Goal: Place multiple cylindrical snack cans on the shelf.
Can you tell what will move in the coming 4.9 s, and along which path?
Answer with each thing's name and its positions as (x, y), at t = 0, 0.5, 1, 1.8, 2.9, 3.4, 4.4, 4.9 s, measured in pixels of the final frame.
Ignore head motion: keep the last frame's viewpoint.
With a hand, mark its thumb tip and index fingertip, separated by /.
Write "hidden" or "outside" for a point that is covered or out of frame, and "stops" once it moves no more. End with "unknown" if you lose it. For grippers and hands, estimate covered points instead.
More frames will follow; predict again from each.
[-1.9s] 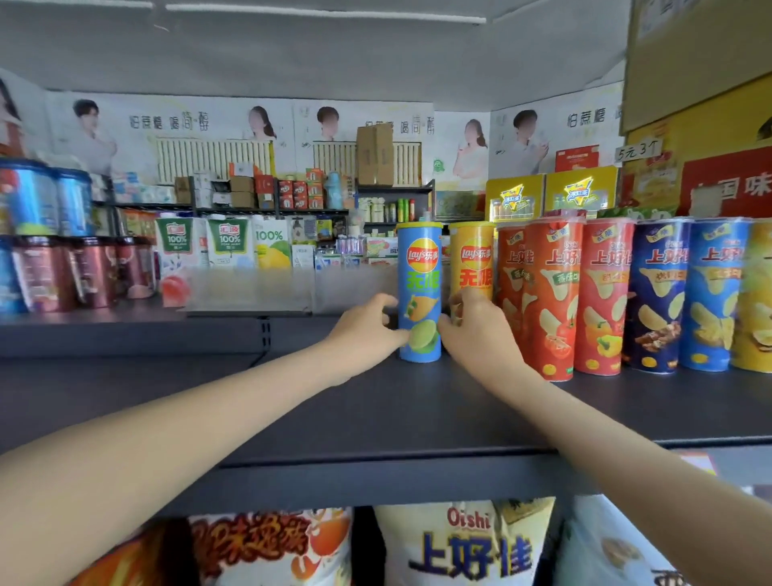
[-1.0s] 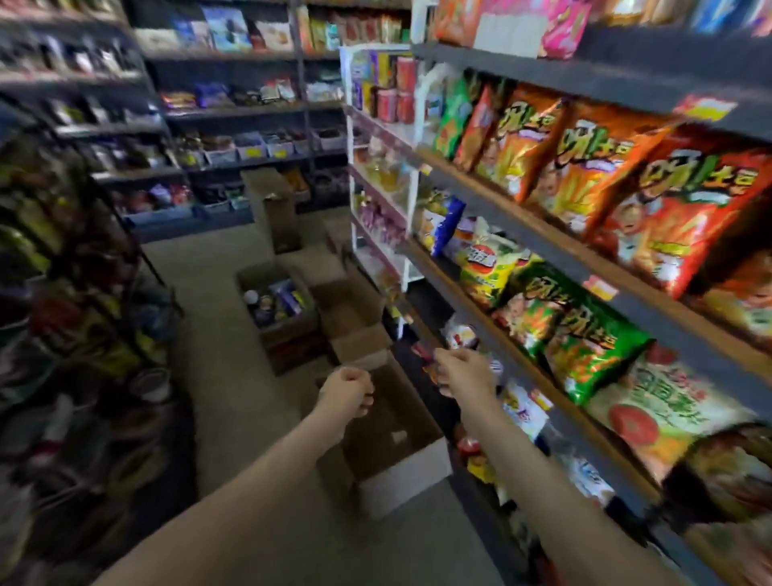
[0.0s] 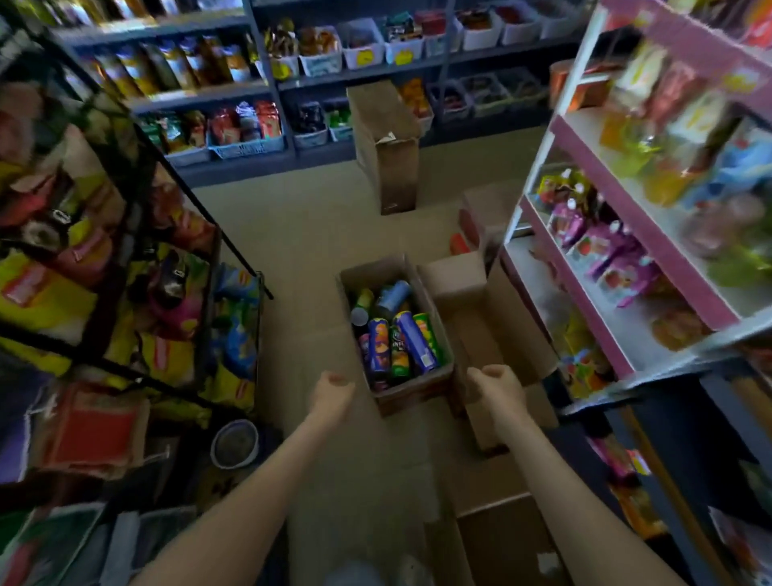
green Lay's chip can: (362, 306) (362, 306) (364, 295) (362, 311) (515, 162) outside hidden hidden
dark blue Lay's chip can: (379, 346) (379, 346) (380, 342) (384, 328) (528, 191) outside hidden hidden
left hand: (352, 388)/(345, 383) (355, 304)/(348, 300) (374, 310)/(362, 295) (366, 327)/(349, 311) (464, 223)/(482, 167) outside unknown
right hand: (470, 366)/(481, 367) (401, 317)/(411, 319) (370, 337)/(398, 333) (370, 331)/(397, 315) (500, 196)/(552, 185) outside unknown

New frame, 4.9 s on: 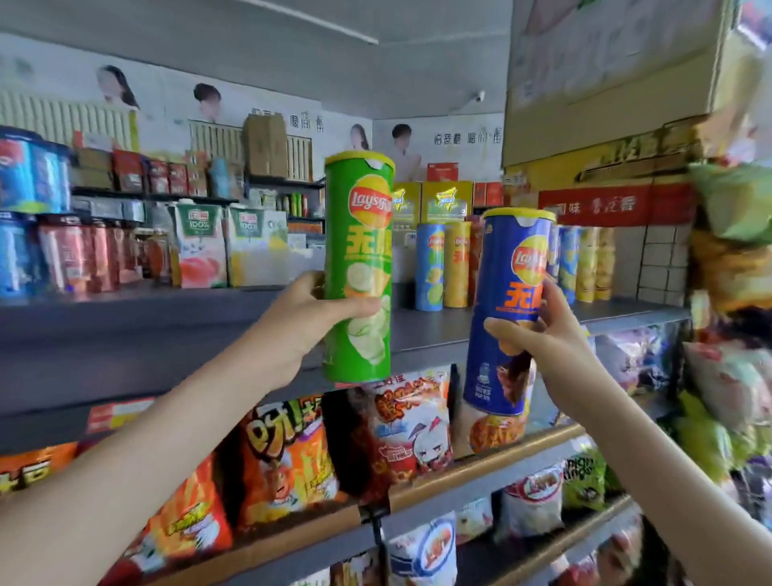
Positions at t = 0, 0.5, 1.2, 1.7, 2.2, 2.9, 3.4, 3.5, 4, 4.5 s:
green Lay's chip can: (358, 266) (382, 250) (360, 271) (375, 268) (372, 267) (371, 267) (373, 282) (373, 282) (373, 282) hidden
dark blue Lay's chip can: (508, 312) (459, 263) (411, 267) (407, 265) (403, 265) (403, 265) (423, 262) (423, 262) hidden hidden
left hand: (386, 307)/(359, 282) (397, 273)/(385, 258) (377, 289)/(353, 273) (384, 295)/(371, 244) (379, 295)/(363, 247) (377, 297)/(359, 252) (390, 312)/(371, 305) (394, 327)/(377, 321) outside unknown
right hand: (486, 325)/(510, 281) (449, 274)/(467, 240) (394, 296)/(420, 241) (391, 302)/(412, 244) (390, 300)/(407, 248) (393, 299)/(410, 252) (414, 293)/(407, 282) (413, 300)/(404, 293) outside unknown

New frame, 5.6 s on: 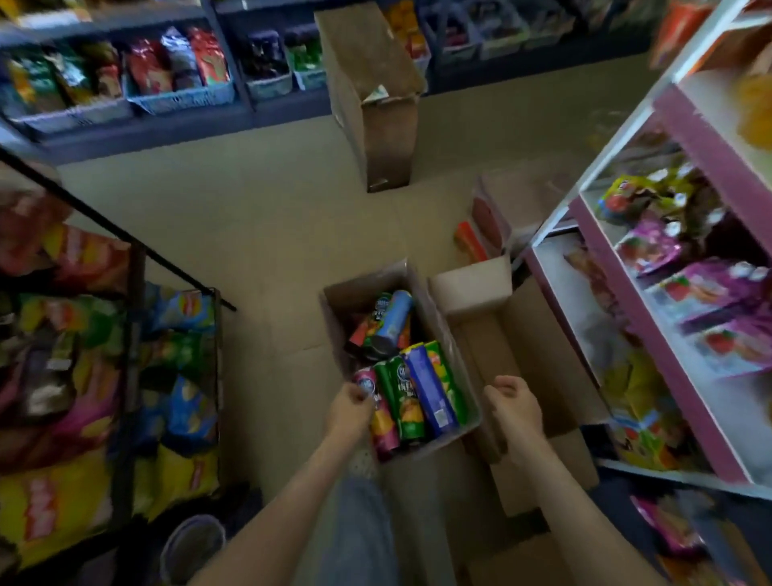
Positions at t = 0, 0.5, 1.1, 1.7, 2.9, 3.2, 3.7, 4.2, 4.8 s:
light blue Lay's chip can: (391, 321) (391, 312) (391, 332) (397, 347) hidden hidden hidden hidden hidden
dark blue Lay's chip can: (428, 388) (421, 376) (426, 378) (424, 362) hidden hidden hidden hidden hidden
left hand: (368, 408)/(366, 399) (386, 339)/(376, 326) (400, 366)/(373, 356) (406, 363)/(395, 359) unknown
right hand: (483, 389)/(491, 381) (404, 391)/(436, 370) (418, 377)/(431, 365) (416, 363)/(425, 356) unknown

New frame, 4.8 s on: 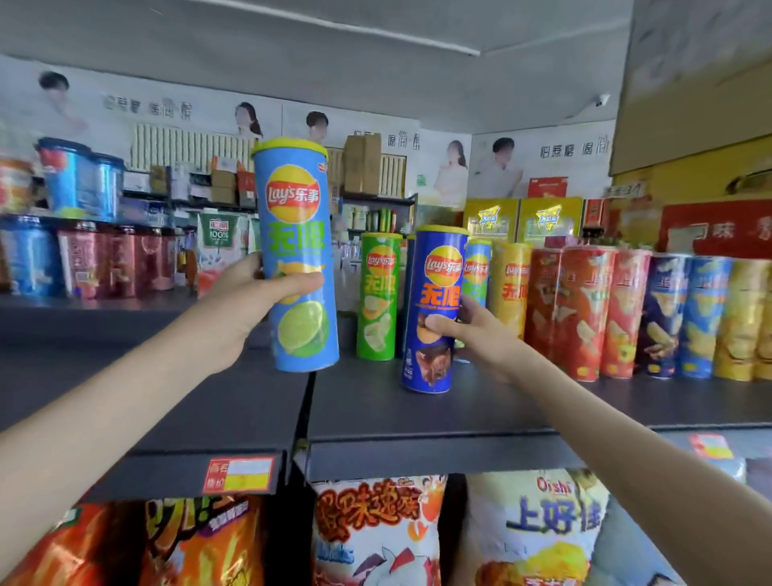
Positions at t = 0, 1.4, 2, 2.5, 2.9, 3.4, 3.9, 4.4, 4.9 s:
light blue Lay's chip can: (297, 255) (496, 315) (484, 309) (503, 314) hidden hidden hidden hidden hidden
dark blue Lay's chip can: (433, 309) (431, 306) (440, 307) (452, 310) hidden hidden hidden hidden hidden
left hand: (323, 282)/(316, 260) (449, 344)/(401, 283) (458, 346)/(423, 322) (435, 346)/(416, 321) outside unknown
right hand: (424, 322)/(426, 302) (485, 340)/(499, 305) (468, 351)/(487, 318) (505, 331)/(505, 328) outside unknown

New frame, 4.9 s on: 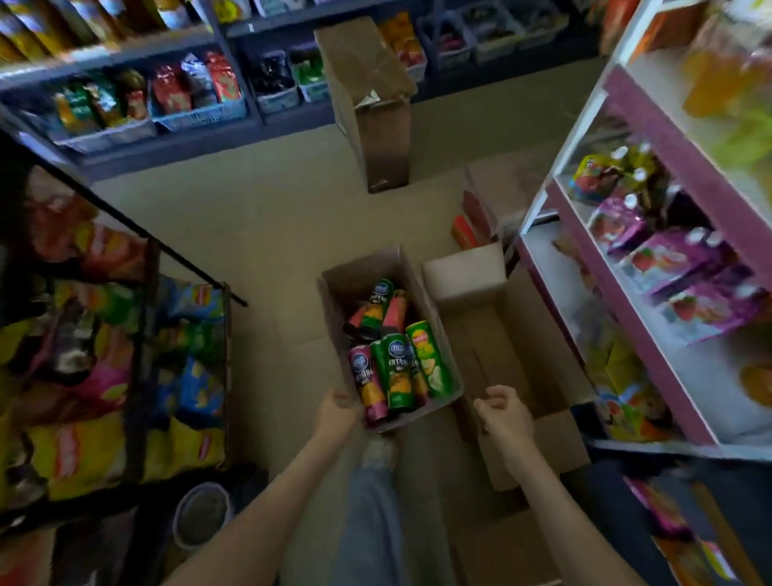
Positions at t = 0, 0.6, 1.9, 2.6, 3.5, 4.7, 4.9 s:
pink Lay's chip can: (394, 313) (394, 313) (395, 310) (379, 316) (369, 349) outside hidden
left hand: (359, 413)/(353, 402) (368, 327)/(356, 315) (361, 336)/(363, 325) (389, 307)/(377, 315) (376, 348)/(366, 343) unknown
right hand: (474, 399)/(484, 392) (396, 332)/(411, 321) (381, 322)/(402, 304) (378, 337)/(390, 308) (413, 358)/(436, 344) unknown

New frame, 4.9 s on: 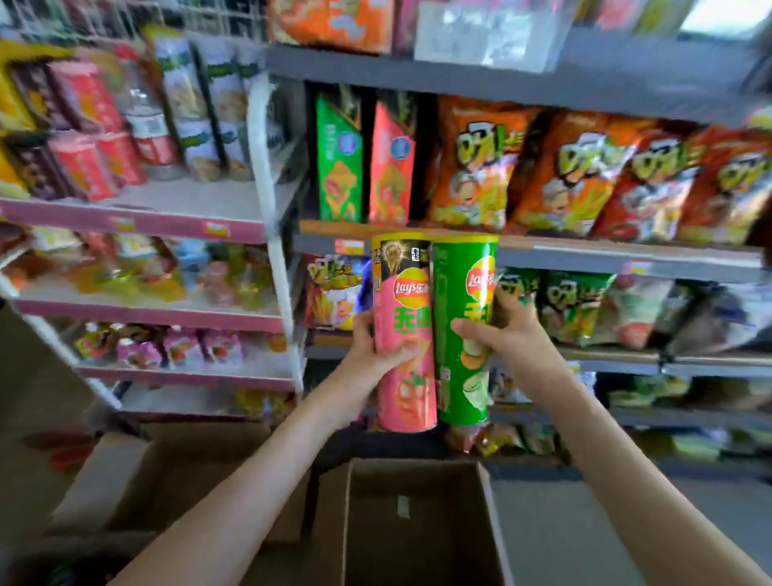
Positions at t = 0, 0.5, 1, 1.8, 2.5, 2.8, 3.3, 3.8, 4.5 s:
pink Lay's chip can: (404, 332) outside outside outside outside outside outside outside outside
green Lay's chip can: (464, 329) outside outside outside outside outside outside outside outside
left hand: (432, 356)/(399, 320) outside outside outside outside outside outside outside outside
right hand: (452, 326)/(460, 304) outside outside outside outside outside outside outside outside

